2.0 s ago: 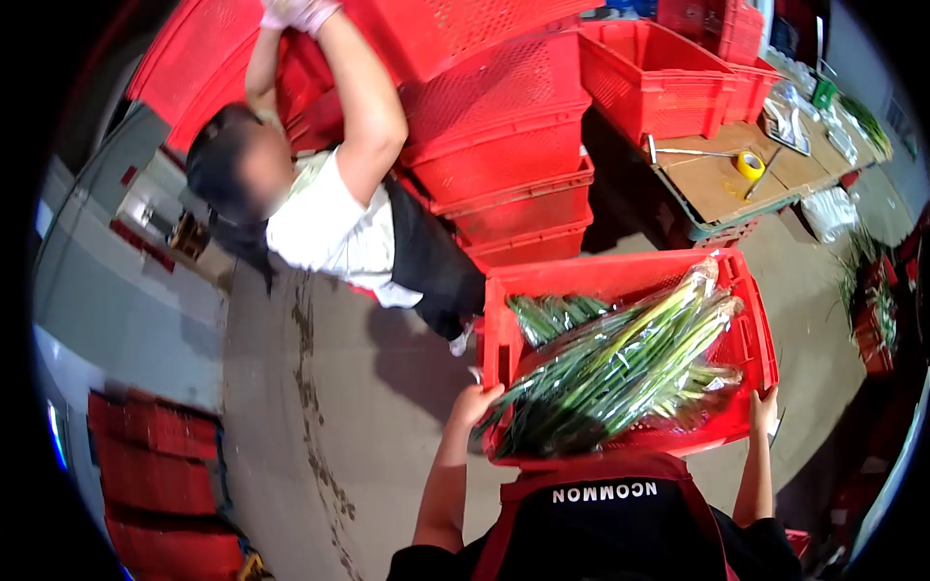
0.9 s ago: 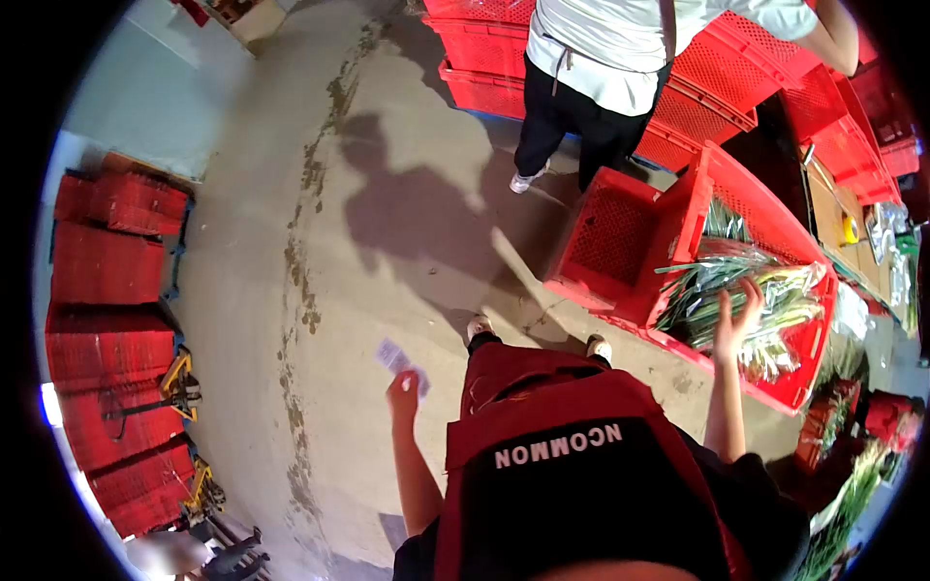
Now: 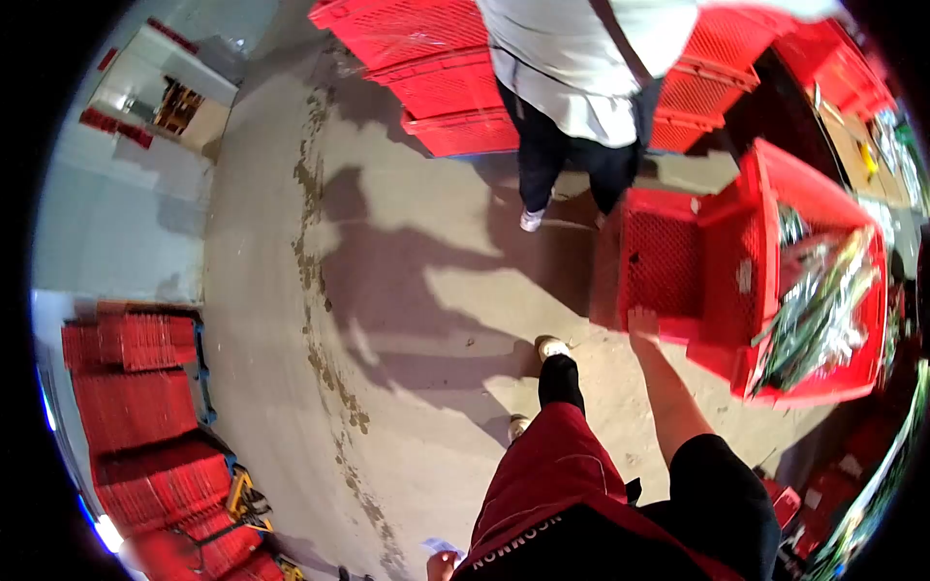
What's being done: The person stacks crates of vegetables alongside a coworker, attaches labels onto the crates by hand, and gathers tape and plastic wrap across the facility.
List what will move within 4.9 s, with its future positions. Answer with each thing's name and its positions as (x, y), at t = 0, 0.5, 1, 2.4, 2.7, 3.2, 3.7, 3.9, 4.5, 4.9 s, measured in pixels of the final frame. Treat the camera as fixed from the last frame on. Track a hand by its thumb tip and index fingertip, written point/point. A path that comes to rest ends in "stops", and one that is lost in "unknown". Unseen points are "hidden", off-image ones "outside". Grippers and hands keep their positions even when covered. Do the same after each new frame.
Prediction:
red crate of bagged green onions: (796, 283) (796, 283) (796, 283) (796, 283) (796, 283) (812, 369) (800, 360) (805, 357) (872, 194) (872, 194)
white printed paper labels: (443, 550) (391, 516) (437, 515) (413, 482) (410, 507) (403, 417) (461, 214) outside hidden hidden
empty red plastic crates: (661, 269) (665, 282) (665, 273) (683, 366) hidden hidden hidden hidden hidden hidden
left hand: (449, 550)/(452, 553) (392, 514)/(394, 514) (448, 529)/(445, 527) (421, 486)/(421, 484) (417, 505)/(419, 505) (419, 417)/(420, 416) (457, 223)/(451, 201) outside unknown
right hand: (633, 321)/(634, 315) (624, 448)/(632, 428) (612, 329)/(622, 306) (641, 495)/(649, 479) (634, 505)/(642, 495) (766, 504)/(758, 484) (748, 475)/(746, 477) (767, 478)/(768, 505) unknown

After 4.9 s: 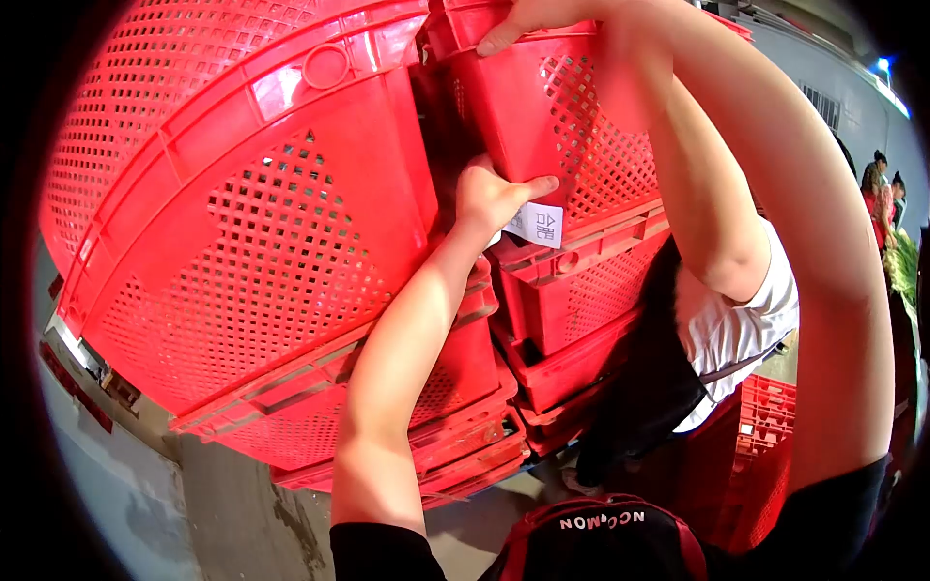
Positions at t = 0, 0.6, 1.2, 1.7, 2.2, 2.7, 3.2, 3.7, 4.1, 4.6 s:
red crate of bagged green onions: (819, 442) (819, 442) (819, 442) (819, 442) (819, 442) (819, 442) (819, 442) (819, 442) (819, 442) (799, 543)
white printed paper labels: (535, 224) (547, 218) (539, 217) (534, 215) (519, 214) (527, 215) (662, 303) (576, 426) (688, 515) (746, 561)
red perforated produce crate: (570, 123) (574, 125) (583, 114) (588, 107) (588, 128) (585, 122) (665, 165) stops
right hand: (490, 49)/outside (514, 49)/outside unknown

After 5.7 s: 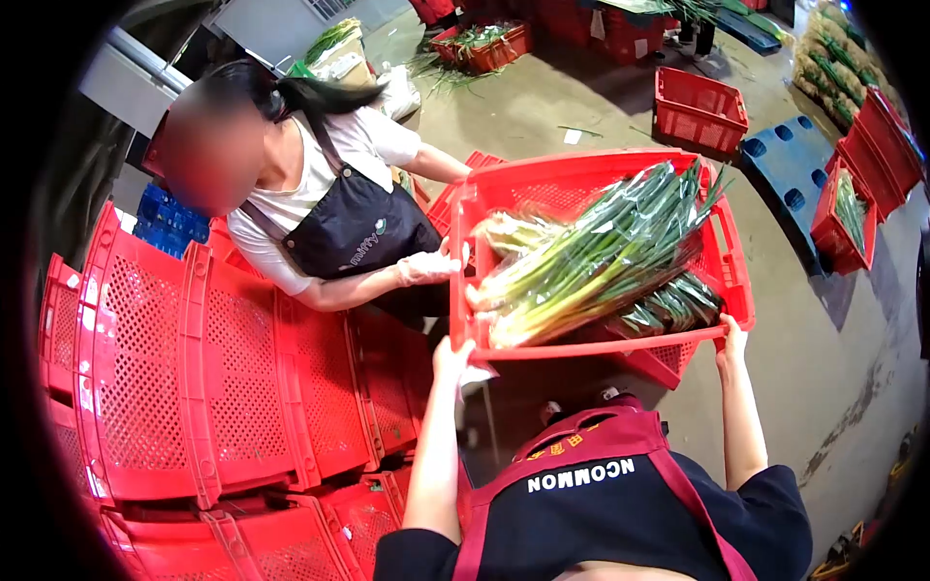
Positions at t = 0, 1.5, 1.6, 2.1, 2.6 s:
red crate of bagged green onions: (599, 254) (573, 306) (563, 303) (565, 336) (541, 353)
white printed paper labels: (477, 373) (580, 511) (571, 520) (539, 551) hidden
left hand: (472, 342)/(466, 341) (580, 494)/(571, 491) (566, 507)/(560, 504) (536, 554)/(526, 551) (551, 522)/(499, 516)
right hand: (724, 315)/(733, 307) (609, 459)/(602, 438) (622, 459)/(616, 438) (616, 498)/(613, 476) (609, 532)/(600, 511)

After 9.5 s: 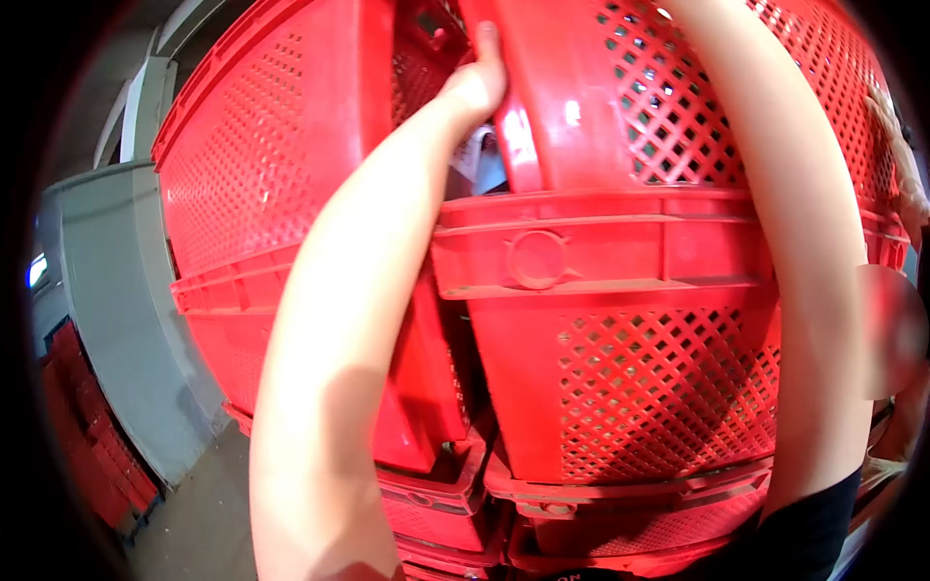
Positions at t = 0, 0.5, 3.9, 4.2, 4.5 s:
red crate of bagged green onions: hidden (678, 85) (726, 96) stops

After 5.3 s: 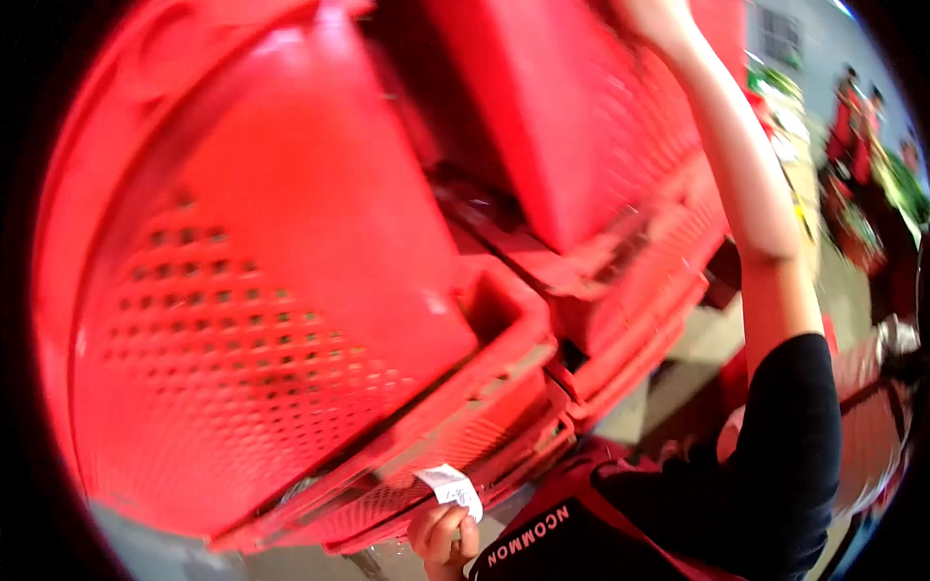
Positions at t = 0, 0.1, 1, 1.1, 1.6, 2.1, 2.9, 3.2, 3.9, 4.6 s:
white printed paper labels: (452, 491) (478, 479) (720, 309) (720, 262) (627, 154) hidden hidden hidden hidden (764, 116)

